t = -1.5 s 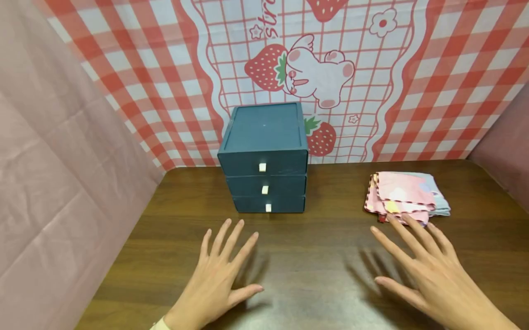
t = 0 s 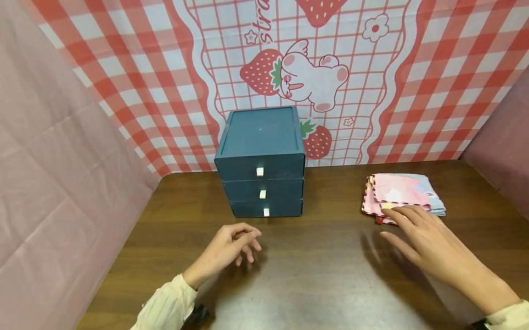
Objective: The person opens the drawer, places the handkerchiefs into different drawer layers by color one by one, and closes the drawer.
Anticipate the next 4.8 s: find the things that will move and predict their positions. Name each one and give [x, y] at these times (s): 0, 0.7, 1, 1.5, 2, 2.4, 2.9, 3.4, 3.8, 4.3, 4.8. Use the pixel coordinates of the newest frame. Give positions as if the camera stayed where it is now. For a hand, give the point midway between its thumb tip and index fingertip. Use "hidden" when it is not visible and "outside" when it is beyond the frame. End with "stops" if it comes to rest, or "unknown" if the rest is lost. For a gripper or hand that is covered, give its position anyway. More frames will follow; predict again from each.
left hand: [264, 233] [270, 224] [273, 222] [276, 219] [276, 216] [277, 217] [277, 218] [274, 221] stops
right hand: [384, 221] [386, 212] [387, 202] [390, 190] [386, 182] [390, 179] [402, 180] [408, 185] [413, 188] [415, 183] [415, 177]

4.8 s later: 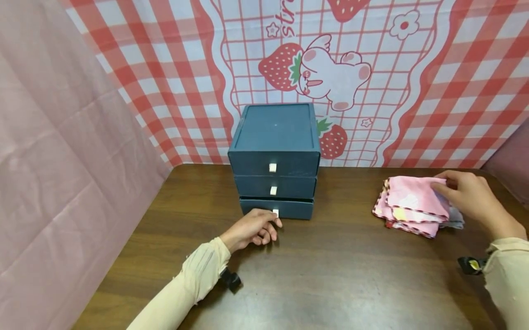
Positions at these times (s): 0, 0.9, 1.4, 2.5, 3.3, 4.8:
pink patterned handkerchief: [412, 204] [407, 201] [400, 200] [411, 200] [412, 205] [406, 219]
teal drawer with white handle: [277, 209] [277, 210] [277, 211] [277, 216] [276, 221] [275, 234]
left hand: [284, 222] [285, 223] [285, 224] [284, 231] [284, 240] [283, 267]
right hand: [434, 184] [426, 180] [419, 180] [428, 184] [426, 186] [415, 197]

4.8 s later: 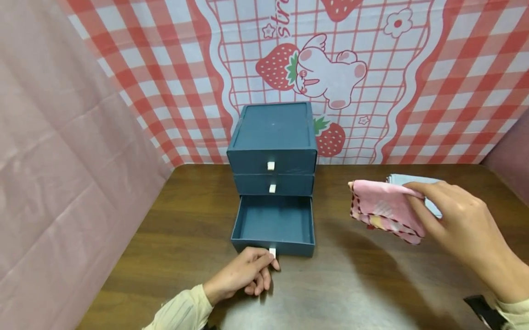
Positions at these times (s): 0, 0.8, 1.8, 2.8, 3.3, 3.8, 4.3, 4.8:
pink patterned handkerchief: [385, 209] [368, 211] [331, 210] [289, 214] [272, 223] [266, 234] [264, 239] [268, 238]
teal drawer with white handle: [274, 231] [272, 236] [272, 239] [271, 243] [271, 251] [271, 260] [271, 264] [272, 265]
left hand: [282, 263] [276, 275] [277, 284] stops
right hand: [409, 193] [388, 197] [350, 195] [305, 199] [289, 208] [281, 220] [279, 226] [282, 223]

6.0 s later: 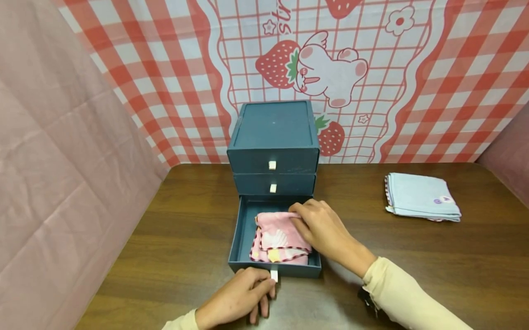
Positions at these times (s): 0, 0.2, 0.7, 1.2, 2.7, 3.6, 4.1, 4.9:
teal drawer with white handle: [275, 269] [275, 269] [276, 269] [276, 269] [276, 269] [276, 269] [278, 268] [275, 258]
left hand: [280, 288] [280, 289] [280, 289] [280, 289] [281, 289] [283, 290] [284, 288] [283, 275]
right hand: [293, 216] [294, 216] [297, 212] [296, 208] [303, 217] [343, 228] [361, 225] [382, 214]

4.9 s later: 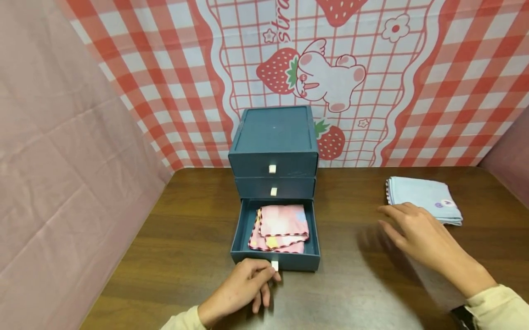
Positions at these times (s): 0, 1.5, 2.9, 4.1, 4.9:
teal drawer with white handle: [275, 259] [273, 233] [275, 215] [277, 205] [281, 205]
left hand: [283, 277] [283, 250] [283, 227] [286, 216] [277, 213]
right hand: [382, 216] [408, 203] [413, 190] [407, 183] [420, 183]

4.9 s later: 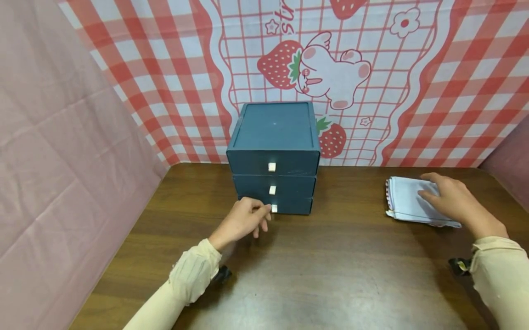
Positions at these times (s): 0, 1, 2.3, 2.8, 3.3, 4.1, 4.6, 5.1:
left hand: [276, 213] [273, 192] [279, 192] [279, 199] [279, 199] stops
right hand: [422, 184] [432, 189] [429, 191] [430, 188] [435, 192] [433, 194] [437, 187] [435, 184]

